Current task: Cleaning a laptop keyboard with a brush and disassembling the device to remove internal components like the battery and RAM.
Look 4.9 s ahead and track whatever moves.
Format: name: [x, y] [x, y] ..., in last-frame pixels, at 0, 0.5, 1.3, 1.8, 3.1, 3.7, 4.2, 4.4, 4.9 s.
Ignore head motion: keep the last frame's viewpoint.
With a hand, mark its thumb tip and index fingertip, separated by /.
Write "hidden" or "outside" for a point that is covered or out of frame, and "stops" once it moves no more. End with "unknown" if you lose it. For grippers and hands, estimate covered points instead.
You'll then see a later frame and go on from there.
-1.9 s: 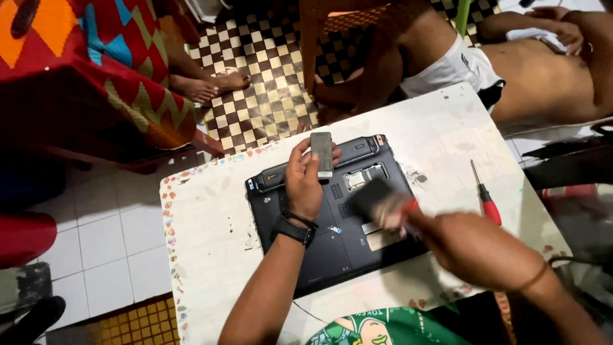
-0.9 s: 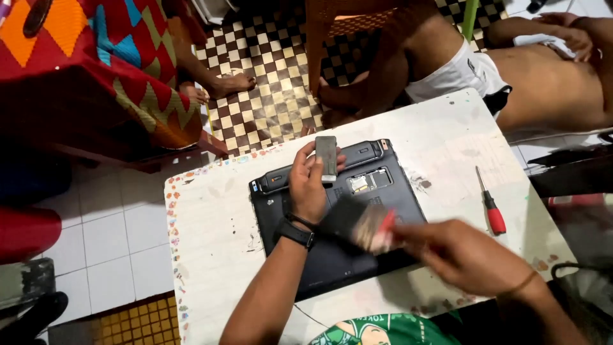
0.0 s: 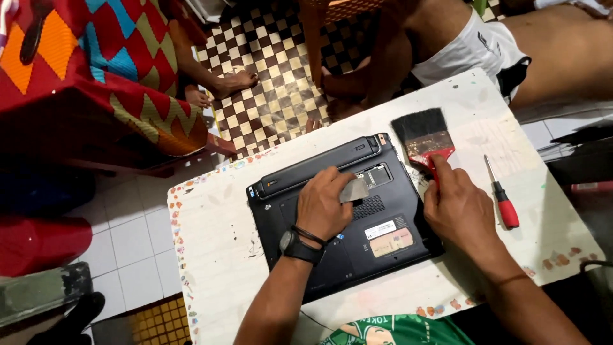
left hand: [344, 196]/[353, 181] [340, 201]/[357, 183] [348, 199]/[355, 185] [346, 199]/[354, 182] [344, 200]/[352, 185] [344, 202]/[352, 187] [344, 198]/[351, 183] [347, 198]/[354, 185] [352, 188]/[351, 160]
right hand: [433, 187]/[433, 157] [431, 184]/[432, 156] [414, 187]/[407, 175] [375, 191]/[364, 180] [380, 189]/[365, 177] [382, 193]/[368, 184] [383, 190]/[367, 180] [384, 192]/[367, 185] [388, 179]/[376, 166]

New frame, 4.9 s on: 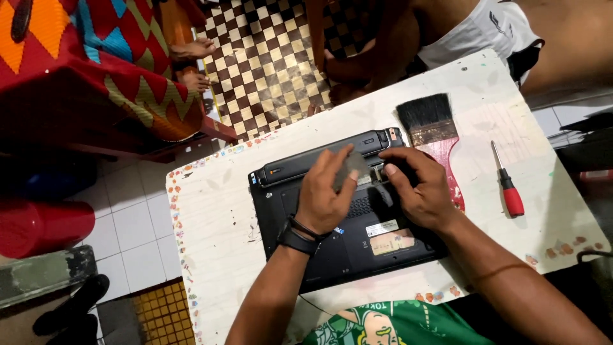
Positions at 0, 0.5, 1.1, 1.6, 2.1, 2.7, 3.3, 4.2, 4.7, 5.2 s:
small laptop cover panel: [355, 167] [377, 162] [370, 163] [372, 164] [374, 162] [369, 163] [371, 172] stops
left hand: [353, 174]/[352, 146] [344, 188]/[344, 151] [345, 161]/[350, 164] [349, 164]/[349, 154] [333, 159]/[341, 149] [346, 168]/[344, 153] [371, 192]/[358, 166] [367, 192]/[356, 169] [369, 193]/[355, 173] [365, 186]/[355, 172]
right hand: [391, 166]/[379, 152] [406, 148]/[400, 137] [396, 149]/[394, 147] [396, 149]/[393, 156] [401, 146]/[397, 143] [408, 145]/[396, 138] [398, 162]/[394, 151] [389, 174]/[388, 160] [384, 186]/[386, 162] [384, 182]/[386, 162]

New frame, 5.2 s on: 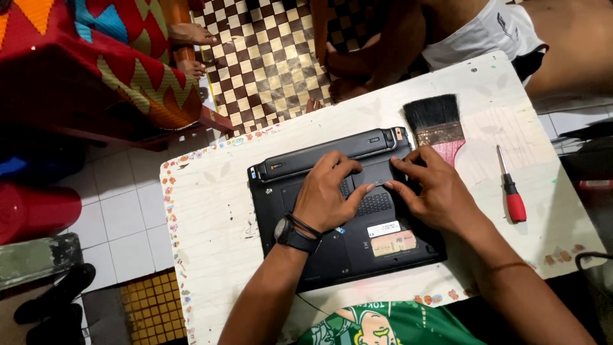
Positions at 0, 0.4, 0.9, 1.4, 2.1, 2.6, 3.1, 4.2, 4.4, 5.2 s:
red and black screwdriver: [510, 186] [510, 186] [510, 186] [499, 196] [409, 269] [383, 254] [376, 238] [372, 226] [369, 215] hidden
left hand: [370, 186]/[360, 170] [368, 186]/[364, 172] [367, 184]/[372, 179] [360, 187]/[368, 183] [369, 235]/[375, 178] [369, 234]/[373, 178] [369, 234]/[373, 178] [371, 235]/[349, 201] [371, 234]/[350, 200] [371, 235]/[354, 199]
right hand: [389, 182]/[392, 162] [392, 182]/[390, 164] [470, 170]/[491, 156] [501, 193]/[499, 174] [416, 182]/[411, 157] [412, 177]/[406, 150] [414, 172]/[407, 147] [378, 177]/[392, 175] [370, 155]/[406, 167] [372, 170]/[375, 161]

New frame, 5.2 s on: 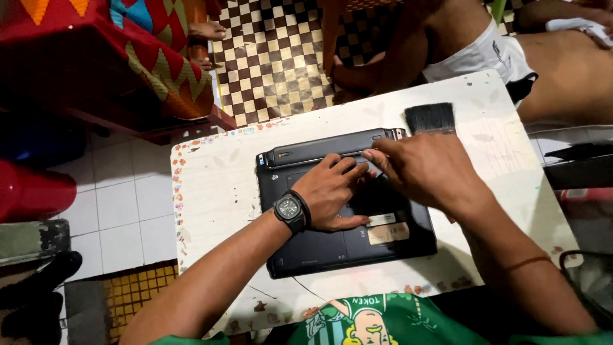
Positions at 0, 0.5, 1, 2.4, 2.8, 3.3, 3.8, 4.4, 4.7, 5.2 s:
left hand: [370, 221]/[355, 189] [369, 219]/[359, 182] [386, 188]/[370, 174] [379, 177]/[378, 176] [379, 181]/[380, 176] [381, 179]/[378, 176] [377, 179]/[370, 178] [385, 180]/[375, 175] [376, 185]/[368, 174] [373, 182]/[366, 179]
right hand: [376, 157]/[379, 152] [380, 158]/[392, 144] [370, 157]/[400, 166] [393, 165]/[394, 169] [396, 167]/[389, 166] [389, 166]/[383, 166] [372, 169]/[381, 163] [343, 162]/[362, 172] [342, 166]/[372, 188] [358, 146]/[369, 177]

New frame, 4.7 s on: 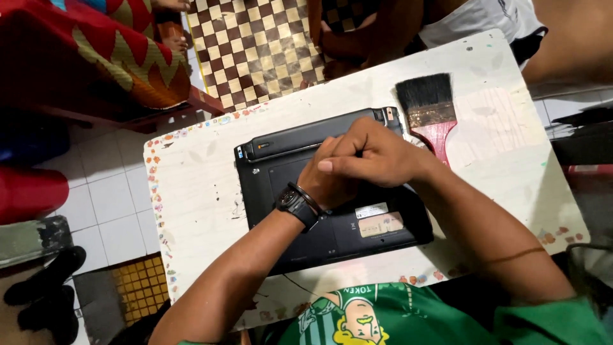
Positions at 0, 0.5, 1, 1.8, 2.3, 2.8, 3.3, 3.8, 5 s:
left hand: [367, 171]/[358, 161] [364, 168]/[356, 166] [369, 164]/[359, 164] [370, 164]/[367, 163] [328, 161]/[329, 147] [299, 158]/[285, 132] [297, 156]/[284, 131] [297, 155]/[284, 130] [275, 152]/[266, 134]
right hand: [322, 164]/[358, 187] [342, 136]/[356, 170] [330, 153]/[365, 171] [338, 139]/[363, 162] [397, 159]/[423, 181] [343, 179]/[372, 203] [330, 174]/[361, 197] [331, 175]/[359, 199] unknown

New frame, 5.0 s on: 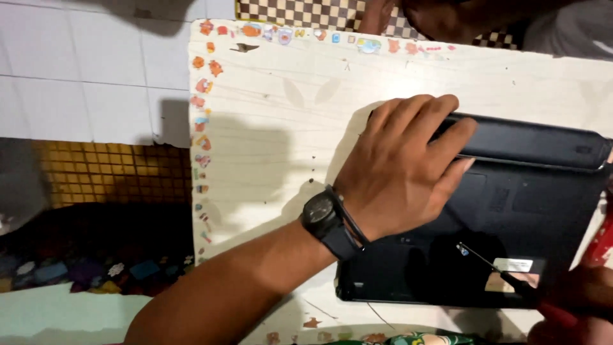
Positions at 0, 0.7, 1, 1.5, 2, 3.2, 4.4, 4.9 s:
red and black screwdriver: hidden [521, 286] [512, 282] [485, 289] [511, 290] [447, 214] [608, 24] [603, 28]
black laptop: [469, 211] [469, 211] [469, 211] [469, 211] [465, 212] [426, 154] [421, 172] [419, 175]
left hand: [466, 161]/[468, 126] [464, 155]/[465, 124] [459, 153]/[456, 114] [457, 155]/[456, 115] [458, 154]/[456, 114] [402, 88]/[395, 43] [416, 112]/[412, 67] [412, 113]/[407, 70]

